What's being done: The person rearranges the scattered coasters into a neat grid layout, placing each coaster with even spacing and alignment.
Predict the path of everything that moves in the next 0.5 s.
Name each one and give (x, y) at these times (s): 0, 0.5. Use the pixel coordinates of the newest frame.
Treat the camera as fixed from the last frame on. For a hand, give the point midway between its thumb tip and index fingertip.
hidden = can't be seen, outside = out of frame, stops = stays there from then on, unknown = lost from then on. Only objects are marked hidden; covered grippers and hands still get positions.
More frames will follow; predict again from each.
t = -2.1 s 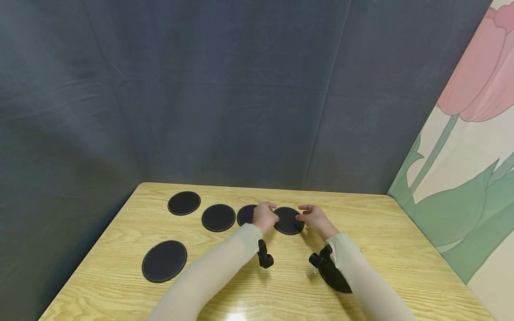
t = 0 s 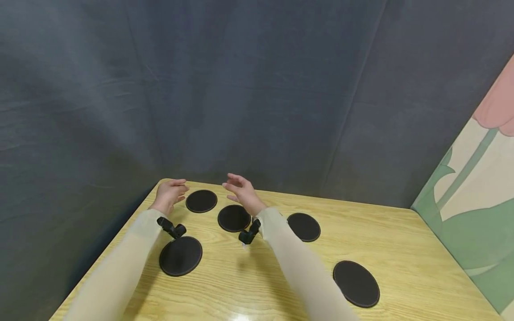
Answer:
right hand: (231, 179) (220, 187)

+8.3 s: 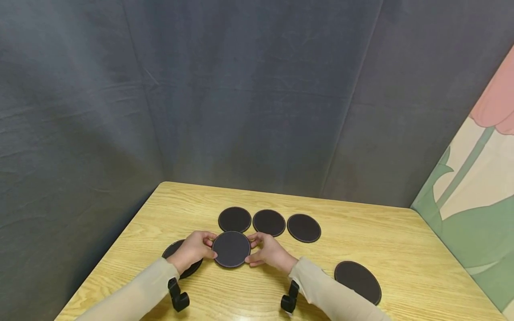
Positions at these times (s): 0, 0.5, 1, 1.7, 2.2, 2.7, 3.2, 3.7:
left hand: (223, 248) (222, 248) (222, 250) (222, 250) (221, 250) (223, 238) (245, 224) (276, 218)
right hand: (252, 250) (251, 251) (251, 253) (251, 255) (251, 254) (256, 250) (273, 235) (306, 228)

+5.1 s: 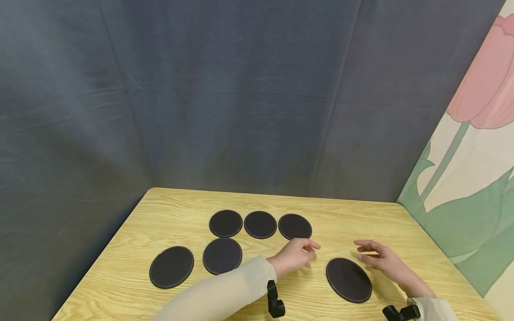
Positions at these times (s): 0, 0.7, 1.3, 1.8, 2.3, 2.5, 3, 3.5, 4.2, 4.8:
round black coaster: (349, 280) (349, 280) (349, 280) (343, 277) (327, 261) (319, 255) (299, 242) (281, 238) (266, 249) (263, 253)
left hand: (324, 252) (332, 266) (337, 272) (333, 268) (318, 253) (310, 247) (289, 234) (272, 232) (259, 246) (255, 249)
right hand: (362, 249) (365, 265) (365, 271) (361, 271) (343, 260) (336, 253) (317, 240) (299, 234) (285, 244) (282, 250)

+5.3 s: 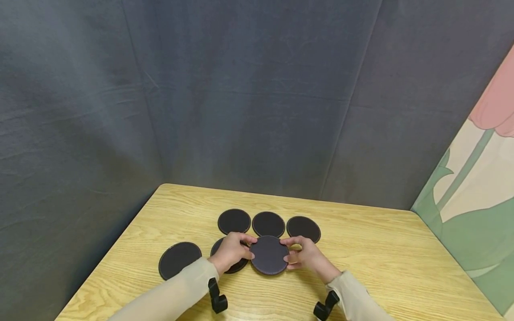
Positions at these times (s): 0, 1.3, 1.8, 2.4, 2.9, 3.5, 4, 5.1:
left hand: (261, 250) (264, 252) (264, 254) (264, 254) (263, 253) (256, 232) (237, 222) (182, 228)
right hand: (289, 253) (288, 255) (288, 256) (288, 256) (288, 255) (284, 238) (269, 233) (233, 232)

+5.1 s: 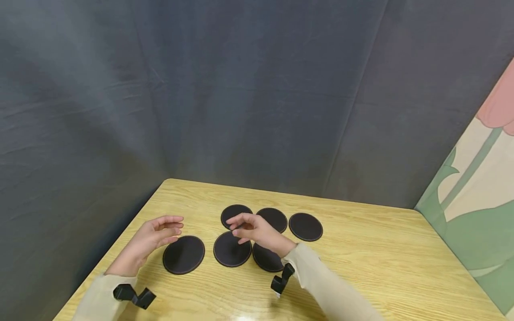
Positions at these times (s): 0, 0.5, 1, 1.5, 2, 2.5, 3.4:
round black coaster: (184, 255) (184, 255) (184, 255) (184, 255) (184, 256) (183, 253) (191, 243)
left hand: (186, 223) (175, 238) (170, 243) (172, 246) (174, 247) (174, 247) (183, 239)
right hand: (236, 227) (219, 228) (206, 240) (201, 246) (199, 247) (199, 246) (211, 236)

